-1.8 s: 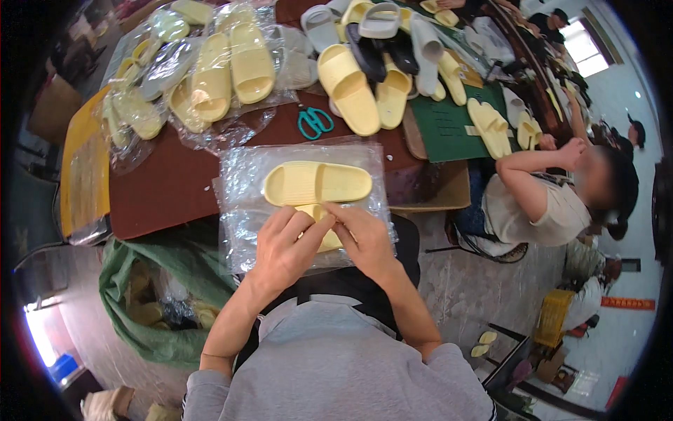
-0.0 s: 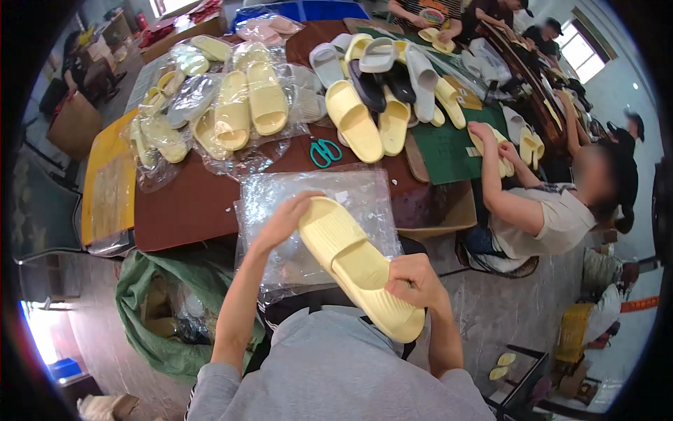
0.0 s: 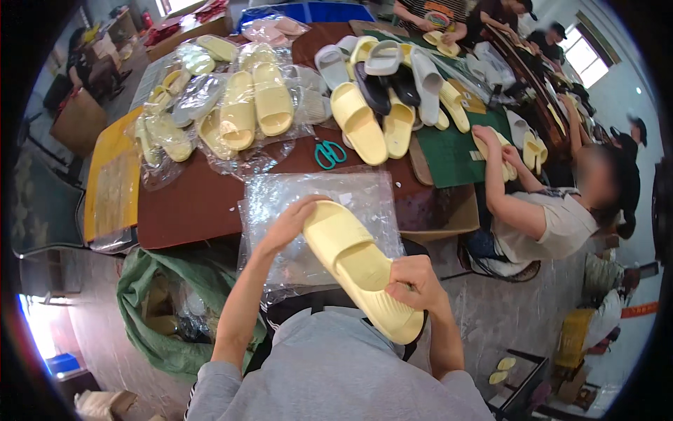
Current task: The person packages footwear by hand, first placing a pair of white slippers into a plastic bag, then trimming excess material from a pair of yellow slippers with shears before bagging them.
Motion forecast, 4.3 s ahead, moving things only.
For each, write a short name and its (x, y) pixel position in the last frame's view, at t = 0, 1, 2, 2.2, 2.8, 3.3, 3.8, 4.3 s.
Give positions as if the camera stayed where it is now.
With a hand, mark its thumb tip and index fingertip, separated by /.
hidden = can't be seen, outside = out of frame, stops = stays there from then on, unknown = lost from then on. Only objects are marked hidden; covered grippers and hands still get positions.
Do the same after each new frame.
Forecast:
pair of yellow slippers: (362, 269) (449, 181) (440, 146) stops
pair of yellow slippers: (256, 103) (256, 103) (254, 103) (239, 115) (313, 218) (314, 220) (310, 219) (323, 227)
clear plastic bag: (258, 101) (258, 101) (255, 99) (246, 113) (318, 223) (320, 224) (316, 223) (316, 228)
left hand: (313, 202)/(326, 198) (310, 212)/(321, 211) (274, 124)/(274, 125) (248, 131)/(249, 126) (274, 236)/(272, 218) (274, 232)/(269, 214) (270, 228)/(272, 217) (255, 239)/(249, 215)
right hand: (385, 287)/(397, 284) (454, 205)/(460, 197) (346, 243)/(340, 227) (349, 249)/(343, 234) (422, 235)/(422, 223) (360, 225)/(365, 197) (352, 233)/(349, 218) (365, 233)/(364, 225)

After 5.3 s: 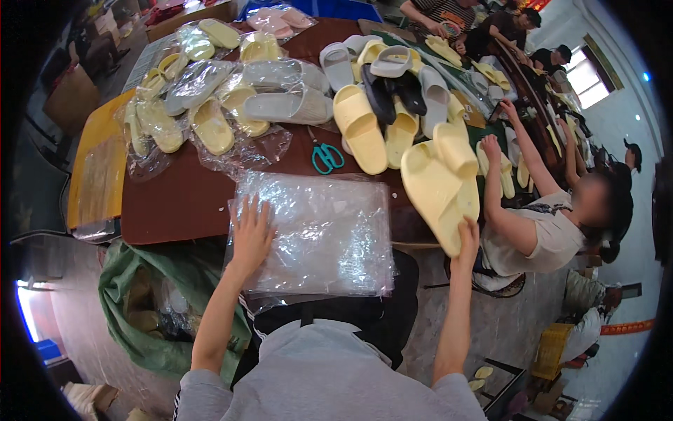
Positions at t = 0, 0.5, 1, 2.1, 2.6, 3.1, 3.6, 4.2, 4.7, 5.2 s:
pair of yellow slippers: (442, 184) (436, 120) stops
pair of yellow slippers: (227, 118) (227, 118) (227, 118) (256, 164) (307, 220) (307, 219) (305, 218) (305, 217) (309, 219) (331, 233)
clear plastic bag: (237, 134) (237, 134) (237, 134) (265, 122) (310, 224) (310, 223) (309, 223) (312, 222) (315, 225) (309, 229)
left hand: (272, 229)/(266, 202) (287, 237)/(280, 212) (277, 228)/(274, 206) (222, 41)/(229, 62) (319, 258)/(313, 247) (266, 230)/(257, 208) (266, 233)/(257, 210) (239, 223)/(238, 222) (246, 237)/(250, 241) (255, 227)/(253, 210)
right hand: (461, 225)/(464, 216) (358, 164)/(365, 142) (341, 263)/(338, 237) (317, 260)/(316, 227) (416, 254)/(409, 248) (361, 245)/(366, 226) (345, 225)/(359, 208) (344, 231)/(345, 216) (348, 232)/(348, 220) (371, 232)/(367, 223)

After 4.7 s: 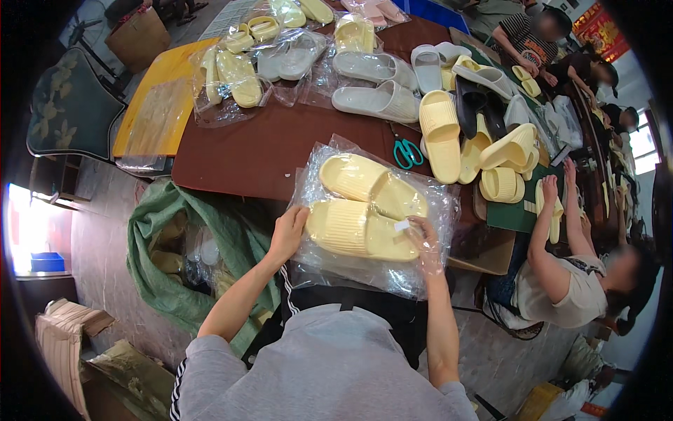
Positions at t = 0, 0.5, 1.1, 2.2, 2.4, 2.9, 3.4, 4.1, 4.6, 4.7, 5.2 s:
pair of yellow slippers: (369, 208) (386, 228) (485, 232) (516, 103) stops
pair of light gray slippers: (375, 86) (375, 86) (375, 86) (375, 86) (375, 86) (376, 92) (401, 77) (377, 216) (375, 226) stops
clear plastic bag: (360, 85) (360, 85) (360, 85) (360, 85) (360, 85) (366, 91) (395, 79) (376, 218) (374, 229) stops
left hand: (304, 210)/(306, 214) (317, 202)/(321, 184) (334, 203)/(331, 176) (339, 200)/(336, 175) (341, 185)/(338, 166) (396, 118)/(384, 106) (367, 59)/(366, 67) (431, 158)/(412, 145) (361, 204)/(371, 180) (358, 205)/(366, 178) (344, 199)/(346, 173)
right hand: (405, 231)/(408, 220) (425, 237)/(424, 228) (501, 270)/(506, 262) (392, 210)/(399, 186) (392, 211)/(399, 186) (390, 215)/(398, 190) (389, 210)/(397, 186) (433, 262)/(445, 236) (416, 271)/(413, 263) (419, 287)/(418, 286) (422, 259)/(421, 252)

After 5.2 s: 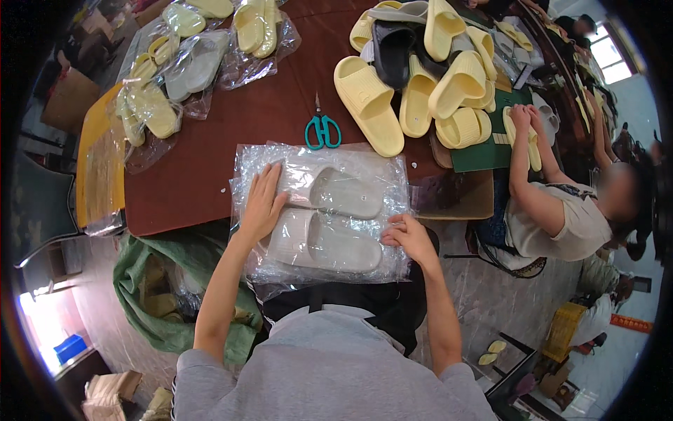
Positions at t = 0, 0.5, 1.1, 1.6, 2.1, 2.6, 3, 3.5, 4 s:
pair of light gray slippers: (325, 216) (312, 214) (307, 215) (408, 230) (465, 130) (433, 23) stops
stack of clear plastic bags: (322, 221) (322, 221) (322, 221) (322, 221) (322, 221) (322, 221) (322, 221) (310, 212) (317, 217)
left hand: (285, 194)/(279, 166) (287, 191)/(277, 165) (282, 192)/(267, 165) (290, 197)/(274, 170) (295, 210)/(288, 180) (292, 210)/(279, 182) (288, 185)/(273, 157) (235, 224)/(217, 208) (261, 266)/(238, 235)
right hand: (391, 229)/(388, 222) (375, 232)/(380, 188) (371, 225)/(372, 208) (459, 250)/(467, 234) (494, 169)/(507, 163) (392, 114)/(397, 88) (343, 196)/(346, 168) (402, 199)/(416, 179) (402, 203)/(405, 178)

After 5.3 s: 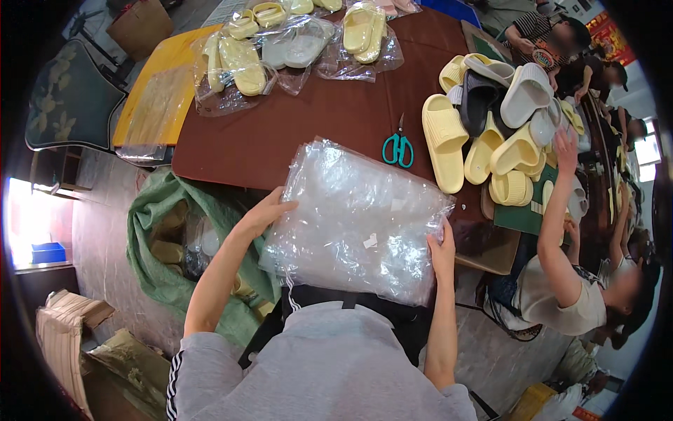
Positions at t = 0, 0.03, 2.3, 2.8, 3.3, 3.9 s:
stack of clear plastic bags: (360, 222) (359, 221) (343, 224) (340, 215) (330, 188) (326, 178)
left hand: (295, 206)/(295, 193) (296, 206)/(295, 194) (305, 185)/(310, 177) (277, 188)/(284, 181) (272, 210)/(275, 201) (265, 204)/(266, 195)
right hand: (429, 238)/(442, 218) (429, 237)/(441, 217) (337, 183)/(346, 170) (365, 174)/(369, 167) (356, 145)/(359, 138) (366, 256)/(353, 235)

